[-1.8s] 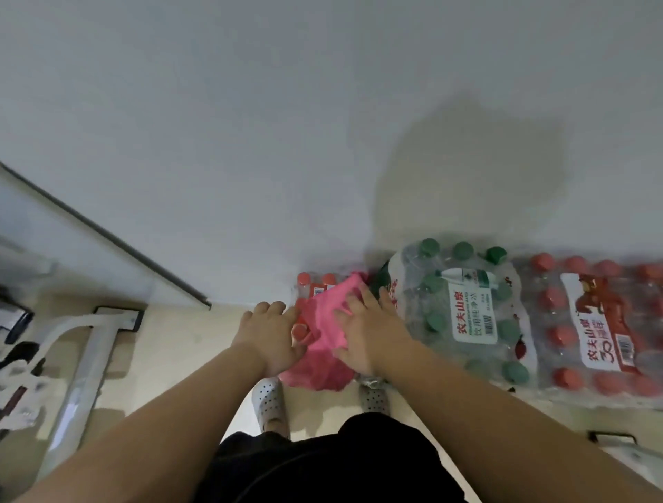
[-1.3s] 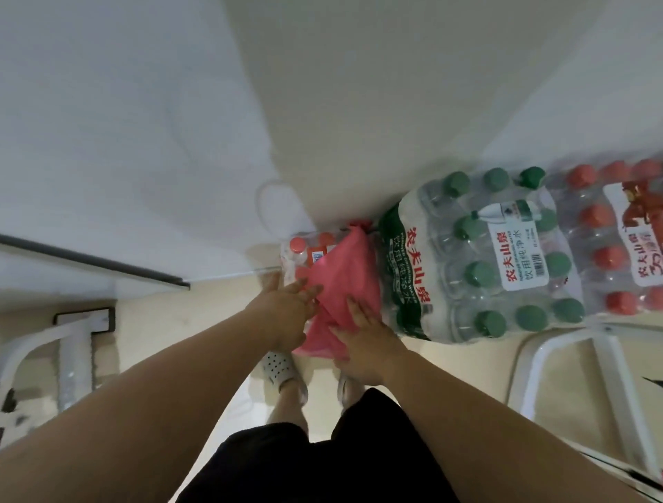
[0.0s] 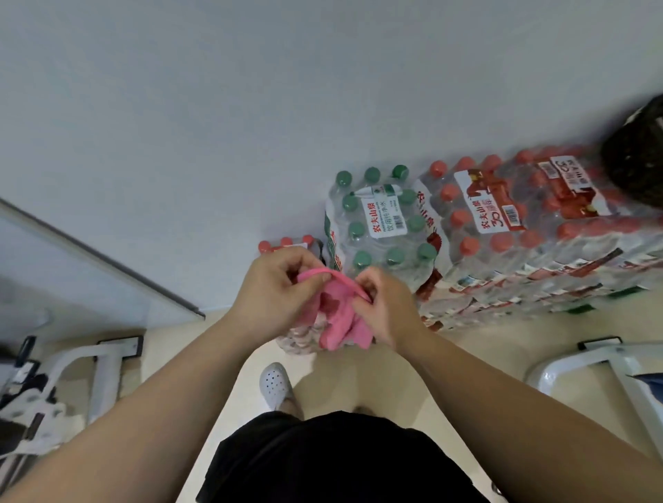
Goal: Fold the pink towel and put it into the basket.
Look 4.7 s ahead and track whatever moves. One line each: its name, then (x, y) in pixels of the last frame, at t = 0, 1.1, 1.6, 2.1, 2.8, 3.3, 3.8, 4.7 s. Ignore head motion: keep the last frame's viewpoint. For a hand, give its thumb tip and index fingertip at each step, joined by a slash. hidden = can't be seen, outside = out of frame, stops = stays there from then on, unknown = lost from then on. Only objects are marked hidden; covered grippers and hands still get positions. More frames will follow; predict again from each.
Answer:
pink towel: (336, 306) (434, 316) (484, 273) (465, 244) (459, 215) (456, 219) (479, 217) (472, 210)
left hand: (326, 274)/(324, 278) (365, 245)/(364, 254) (402, 217)/(400, 223) (379, 189)/(376, 195) (447, 175)/(427, 162) (535, 214)/(511, 180) (516, 219)/(490, 183) (537, 207)/(509, 171)
right hand: (353, 299)/(357, 296) (556, 351)/(550, 343) (592, 245)/(598, 245) (547, 187)/(554, 190) (555, 192)/(562, 166) (572, 208)/(565, 183) (578, 178)/(580, 183) (551, 186)/(559, 158)

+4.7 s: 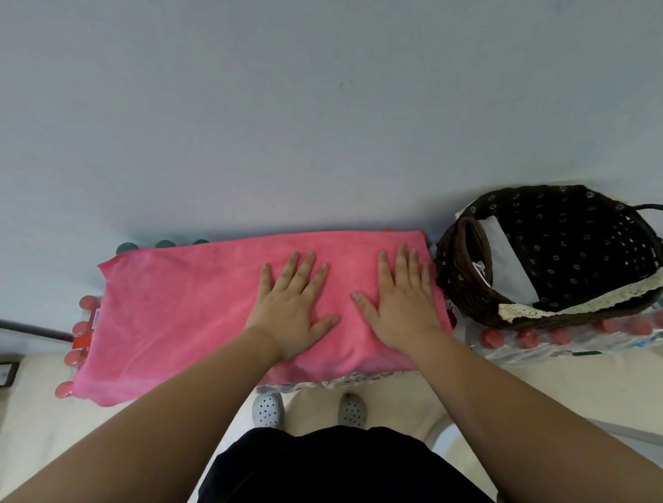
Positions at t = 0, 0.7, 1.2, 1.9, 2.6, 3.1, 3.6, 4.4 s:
pink towel: (261, 311) (261, 311) (281, 306) (259, 306) (243, 306) (295, 307) (315, 303) (331, 294)
left hand: (338, 313)/(324, 261) (146, 355)/(103, 335) (103, 310)/(116, 312) (97, 316)/(92, 302) (65, 379)/(68, 369) (182, 350)/(199, 311) (334, 356)/(343, 325) (355, 326)/(353, 309)
right hand: (356, 290)/(386, 249) (229, 327)/(230, 271) (168, 308)/(190, 269) (73, 285)/(109, 274) (56, 275)/(90, 241) (213, 242)/(204, 207) (321, 281)/(327, 245) (347, 272)/(355, 229)

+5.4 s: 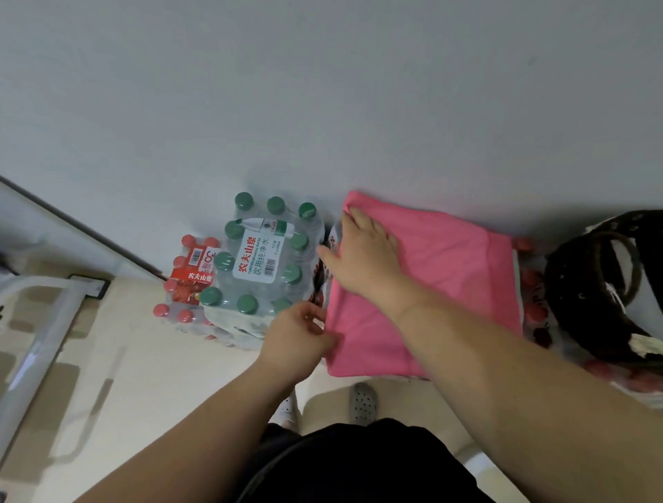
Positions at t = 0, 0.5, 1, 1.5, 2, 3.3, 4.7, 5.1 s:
pink towel: (425, 285) (297, 266) (268, 270) (279, 270) (288, 274) (286, 275) (292, 275) (294, 275)
left hand: (334, 340)/(328, 323) (199, 316)/(195, 300) (192, 286)/(182, 277) (343, 323)/(313, 329) (329, 328)/(321, 332) (344, 354)/(335, 356) (265, 242)/(264, 209) (256, 197)/(254, 194)
right hand: (319, 244)/(347, 207) (194, 233)/(226, 196) (277, 230)/(304, 204) (339, 255)/(342, 235) (351, 267)/(351, 228) (355, 263)/(362, 231) (355, 227)/(357, 209) (364, 219)/(366, 216)

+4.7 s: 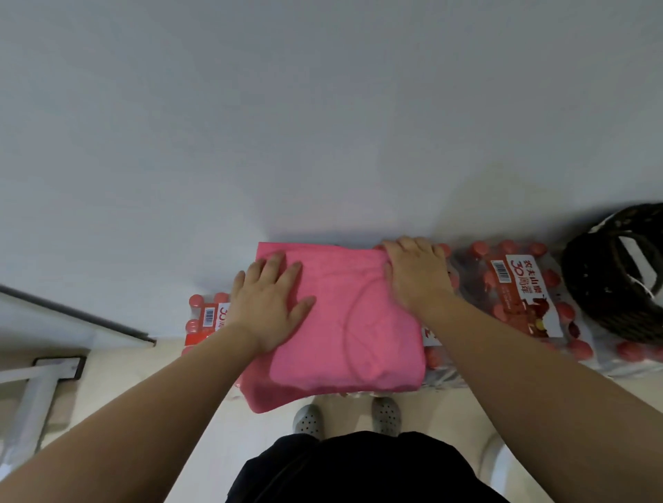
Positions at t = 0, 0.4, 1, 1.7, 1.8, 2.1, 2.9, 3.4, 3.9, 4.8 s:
pink towel: (337, 322) (337, 320) (336, 324) (351, 293) (351, 299) (353, 326) (353, 332) (355, 329) (355, 329) (393, 324)
left hand: (309, 296)/(295, 261) (286, 250)/(279, 246) (273, 257)/(276, 257) (267, 216)/(266, 222) (262, 227)/(264, 230) (265, 309)/(269, 310) (288, 378)/(273, 368) (342, 338)/(307, 288) (326, 335)/(298, 287) (374, 323)/(360, 258)
right hand: (389, 262)/(385, 244) (394, 252)/(393, 248) (399, 257)/(391, 251) (433, 217)/(435, 215) (431, 229)/(430, 226) (440, 303)/(436, 296) (415, 355)/(434, 356) (369, 322)/(402, 272) (387, 313)/(424, 266) (406, 301)/(419, 264)

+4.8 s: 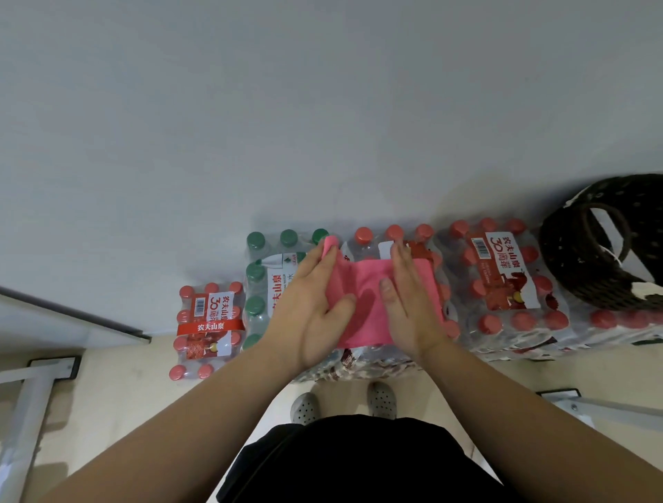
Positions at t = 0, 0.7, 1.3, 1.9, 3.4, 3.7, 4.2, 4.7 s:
pink towel: (371, 299) (418, 299) (415, 297) (397, 299) (409, 288) (416, 290) (412, 290) (399, 290)
left hand: (350, 296)/(337, 236) (416, 301)/(423, 272) (435, 317)/(406, 262) (382, 291)/(356, 258) (405, 277)/(405, 278) (425, 288)/(407, 251) (424, 293)/(405, 249) (414, 296)/(402, 253)
right hand: (382, 275)/(396, 242) (459, 309)/(438, 277) (433, 293)/(426, 256) (410, 287)/(412, 246) (428, 270)/(415, 244) (426, 286)/(417, 250) (417, 292)/(412, 255) (411, 296)/(412, 251)

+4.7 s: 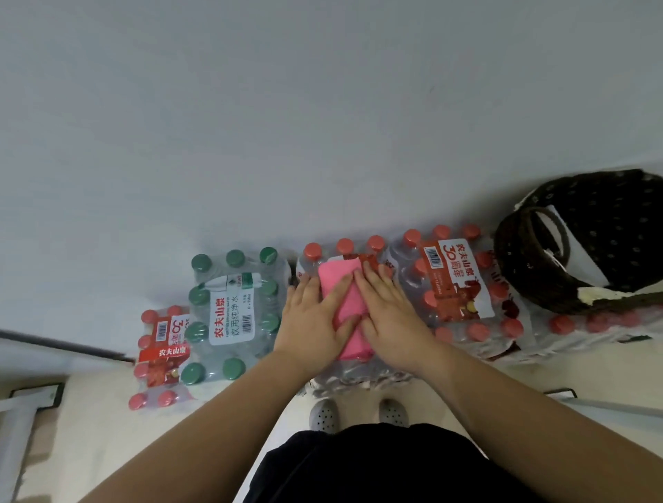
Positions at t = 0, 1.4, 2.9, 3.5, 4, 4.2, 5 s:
pink towel: (346, 307) (594, 242) (543, 252) (563, 248) (577, 241) stops
left hand: (357, 313)/(347, 268) (623, 248)/(606, 224) (588, 273)/(554, 214) (620, 268)/(592, 213) outside outside outside
right hand: (359, 312)/(359, 266) (635, 208)/(624, 183) (572, 259)/(557, 219) (606, 241)/(594, 207) outside outside outside

